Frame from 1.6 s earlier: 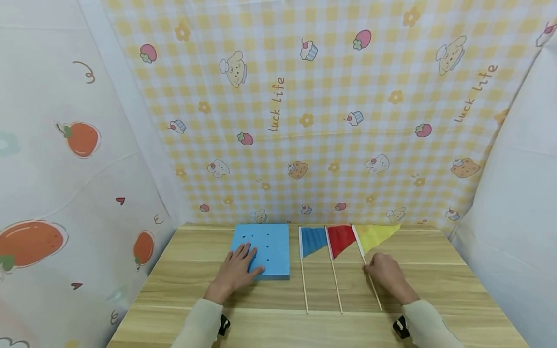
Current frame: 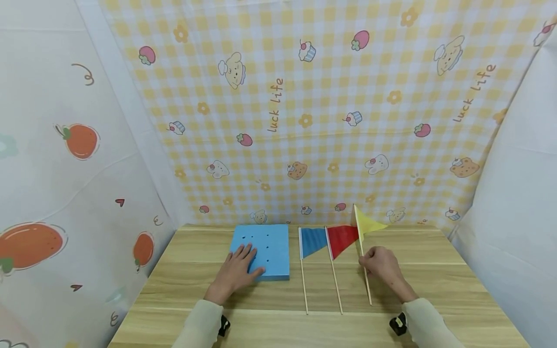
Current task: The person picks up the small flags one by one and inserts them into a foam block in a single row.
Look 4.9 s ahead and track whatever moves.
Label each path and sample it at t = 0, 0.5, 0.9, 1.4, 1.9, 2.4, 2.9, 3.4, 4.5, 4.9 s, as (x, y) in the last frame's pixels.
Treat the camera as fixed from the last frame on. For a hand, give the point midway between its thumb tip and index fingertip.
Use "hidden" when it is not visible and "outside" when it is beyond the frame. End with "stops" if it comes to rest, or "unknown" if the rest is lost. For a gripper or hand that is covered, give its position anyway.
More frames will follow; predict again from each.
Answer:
yellow pennant flag on a stick: (364, 227) (365, 213) (364, 200) (362, 195) (352, 194) (336, 187) (319, 181) (303, 179) (280, 178) (275, 179)
right hand: (362, 266) (361, 255) (359, 246) (353, 238) (340, 228) (325, 221) (311, 216) (297, 212) (274, 209) (269, 209)

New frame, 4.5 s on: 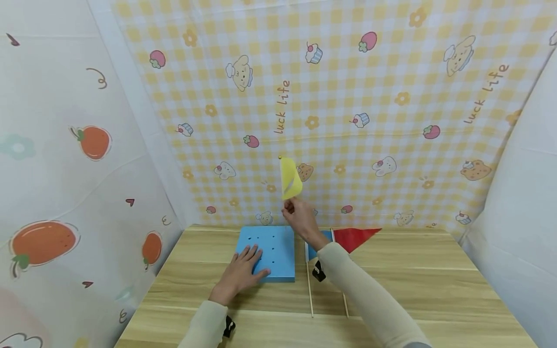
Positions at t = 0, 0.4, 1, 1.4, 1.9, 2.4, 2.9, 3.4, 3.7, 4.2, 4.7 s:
yellow pennant flag on a stick: (286, 180) (281, 180) (276, 181) (273, 182) (273, 183) (273, 184) (271, 187) stops
right hand: (280, 211) (275, 210) (271, 210) (266, 213) (266, 213) (267, 215) (266, 216) (266, 217) (268, 217) (285, 214) (304, 218)

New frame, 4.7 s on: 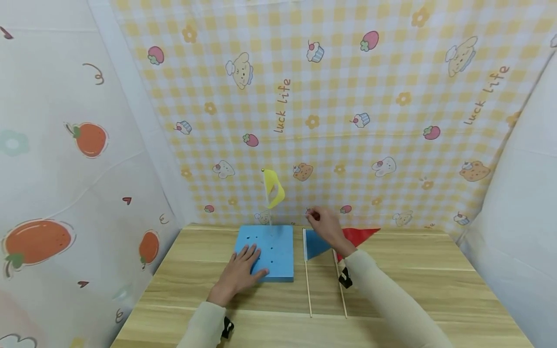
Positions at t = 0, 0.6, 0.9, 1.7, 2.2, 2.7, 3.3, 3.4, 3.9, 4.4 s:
right hand: (303, 217) (325, 224) (331, 233) (340, 256) (340, 269) (337, 277) (338, 281) (338, 281) (341, 280) (336, 273)

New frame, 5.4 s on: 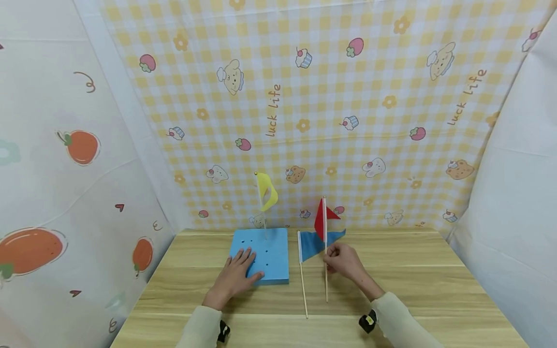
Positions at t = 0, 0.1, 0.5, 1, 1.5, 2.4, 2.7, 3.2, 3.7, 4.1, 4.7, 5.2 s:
red pennant flag on a stick: (323, 221) (322, 220) (319, 213) (310, 206) (301, 200) (288, 195) (283, 194) (274, 191) (269, 186) (266, 186) (266, 190) (266, 197)
right hand: (325, 260) (324, 259) (318, 253) (307, 246) (297, 240) (284, 234) (280, 232) (272, 229) (265, 227) (262, 226) stops

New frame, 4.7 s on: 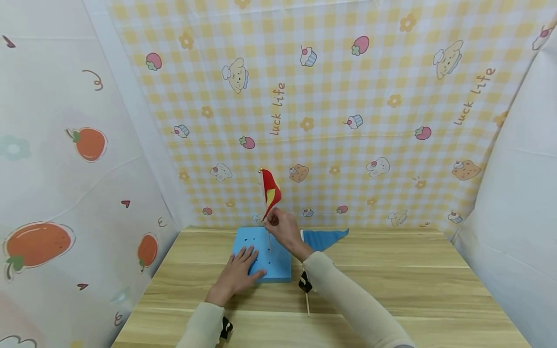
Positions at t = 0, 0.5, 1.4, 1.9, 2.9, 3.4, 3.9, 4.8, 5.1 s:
red pennant flag on a stick: (269, 189) (269, 195) stops
right hand: (263, 223) (262, 224) (262, 229) (262, 229) (288, 231) (303, 240) (311, 258) (302, 283) (307, 283)

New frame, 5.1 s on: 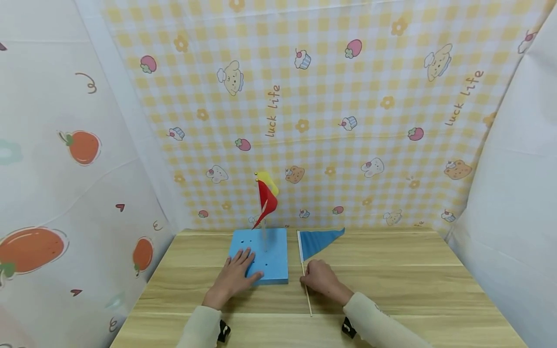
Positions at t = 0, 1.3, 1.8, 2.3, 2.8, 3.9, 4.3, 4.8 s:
blue pennant flag on a stick: (309, 245) (304, 236) (300, 227) (299, 217) (295, 208) (277, 205) (269, 199) (264, 204)
right hand: (304, 284) (306, 278) (304, 270) (301, 262) (294, 254) (273, 246) (266, 244) (261, 242)

